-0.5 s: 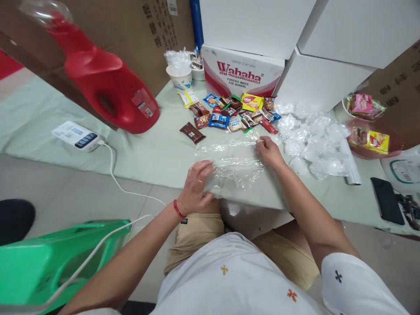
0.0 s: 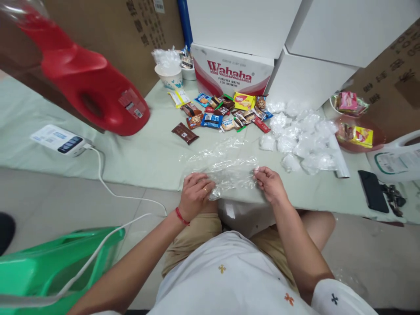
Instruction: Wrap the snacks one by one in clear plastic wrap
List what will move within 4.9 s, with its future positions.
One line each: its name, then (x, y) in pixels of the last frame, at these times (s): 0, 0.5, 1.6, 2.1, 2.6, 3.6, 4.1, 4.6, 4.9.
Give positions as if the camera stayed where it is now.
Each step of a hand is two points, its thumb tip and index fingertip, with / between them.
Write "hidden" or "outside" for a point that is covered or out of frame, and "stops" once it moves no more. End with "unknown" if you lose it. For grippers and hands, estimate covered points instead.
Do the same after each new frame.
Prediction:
clear plastic wrap sheet: (228, 170) (233, 174) (238, 171) (239, 169) (239, 170) (237, 173) (238, 177) (242, 178) (242, 172)
left hand: (211, 186)/(217, 186) (191, 196)/(196, 201) (215, 200)/(223, 198) (214, 198)/(217, 200) (218, 203)/(225, 199) (214, 217)/(221, 219) (227, 217)/(233, 218) (221, 215)/(224, 215) (211, 168)/(211, 159)
right hand: (253, 171)/(257, 171) (267, 174)/(270, 175) (272, 168)/(277, 170) (273, 169)/(276, 169) (272, 168)/(276, 170) (273, 168)/(276, 169) (274, 168)/(277, 169) (273, 169)/(274, 171) (274, 167)/(278, 169)

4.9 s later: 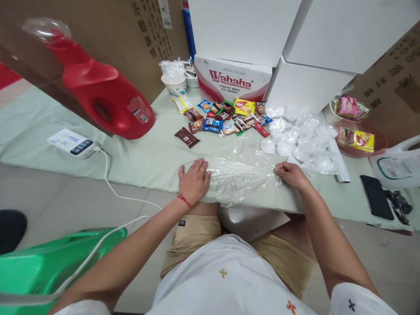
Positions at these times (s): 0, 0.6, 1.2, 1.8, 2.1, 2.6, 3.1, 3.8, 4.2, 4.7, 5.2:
clear plastic wrap sheet: (240, 175) (239, 173) (234, 172) (222, 170) stops
white-edged cracker packet: (240, 123) (240, 123) (240, 123) (240, 123) (240, 123) (239, 125) (235, 140) (227, 164) (239, 159) (225, 168) (225, 170)
left hand: (210, 171)/(211, 162) (214, 177)/(212, 162) (206, 164)/(212, 161) (214, 159)/(212, 147) stops
right hand: (272, 170)/(277, 173) (274, 138)/(273, 139) (214, 185)/(212, 169) (230, 168)/(227, 164) (257, 127)/(260, 122) (247, 131)/(239, 120) (233, 149)/(234, 136) (220, 170)/(225, 164) (238, 166)/(237, 157) (223, 171)/(222, 156) (238, 136)/(244, 129)

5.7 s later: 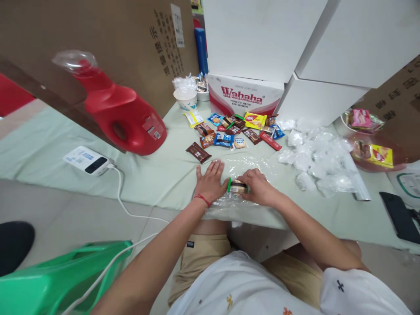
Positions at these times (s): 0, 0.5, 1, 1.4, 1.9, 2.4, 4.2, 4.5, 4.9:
white and blue biscuit packet: (240, 143) (240, 143) (238, 142) (247, 165) (241, 187) (241, 187) (237, 186) (236, 185) (242, 186)
left hand: (228, 178)/(224, 163) (226, 175)/(226, 162) (224, 174)/(225, 162) (224, 174)/(225, 163) (221, 171)/(224, 163) (229, 224)/(228, 193) (215, 181)/(210, 180) (230, 184)/(226, 187) (235, 182)/(236, 178)
right hand: (241, 195)/(236, 181) (241, 199)/(235, 182) (242, 150)/(236, 136) (244, 174)/(241, 157) (252, 204)/(249, 183) (269, 215)/(262, 214) (243, 197)/(230, 193) (241, 196)/(229, 191) (256, 185)/(248, 171)

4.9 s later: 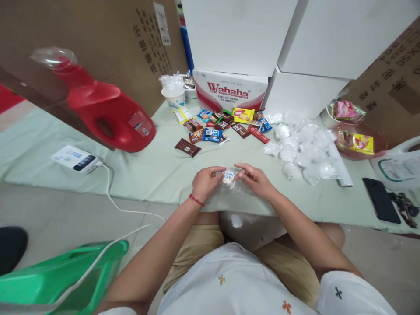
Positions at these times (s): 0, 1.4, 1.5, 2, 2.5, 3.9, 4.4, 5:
clear plastic wrap sheet: (230, 179) (253, 181) (254, 185) (308, 153) (348, 130) stops
white and blue biscuit packet: (229, 177) (253, 180) (255, 184) (308, 153) (349, 128) stops
left hand: (222, 173)/(224, 170) (237, 189)/(231, 184) (244, 183)/(235, 180) (248, 185)/(243, 182) (215, 180)/(213, 182) (240, 180)/(236, 181) (236, 184)/(234, 183) (234, 185)/(233, 180)
right hand: (240, 174)/(234, 162) (261, 180)/(257, 175) (263, 184)/(255, 179) unknown

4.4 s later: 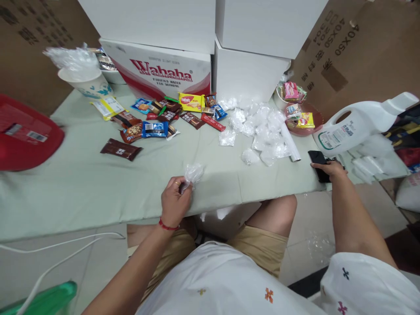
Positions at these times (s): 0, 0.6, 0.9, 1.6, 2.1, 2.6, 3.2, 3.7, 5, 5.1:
clear plastic wrap sheet: (192, 175) (186, 172) (213, 186) (203, 178) (205, 182) (210, 190) (205, 197) (193, 203) (191, 194) (193, 196)
left hand: (190, 183)/(190, 183) (188, 185)/(187, 180) (195, 194)/(205, 183) (192, 185)/(189, 172) (184, 183)/(194, 192) (208, 190)/(205, 193) (187, 204)/(183, 208) (168, 211)/(165, 213) (157, 191)/(153, 197) (154, 193)/(153, 200)

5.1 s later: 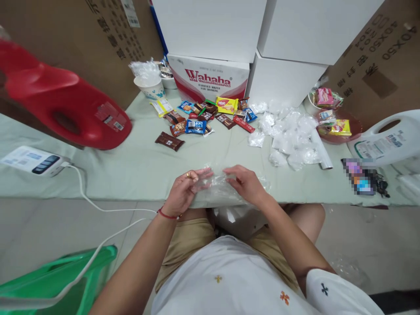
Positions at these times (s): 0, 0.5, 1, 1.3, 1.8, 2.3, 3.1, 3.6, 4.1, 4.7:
clear plastic wrap sheet: (226, 186) (218, 184) (218, 166) (221, 169) (218, 173) (231, 174) (224, 170) stops
dark brown snack packet: (226, 121) (226, 121) (226, 121) (226, 121) (226, 121) (226, 121) (226, 121) (220, 118) (220, 123) (220, 147)
left hand: (199, 177)/(196, 184) (214, 155)/(210, 161) (184, 166)/(184, 171) (195, 168)/(196, 173) (211, 162)/(213, 156) (208, 163)/(204, 151) (207, 164)/(203, 152) (206, 164)/(204, 152) stops
right hand: (227, 181)/(220, 172) (232, 175)/(224, 178) (263, 176)/(257, 176) (230, 155)/(238, 151) (225, 156)/(224, 157) (266, 159)/(268, 165) (236, 126)/(243, 127) (213, 111)/(222, 117) (224, 129)/(219, 121) (225, 153)/(209, 138)

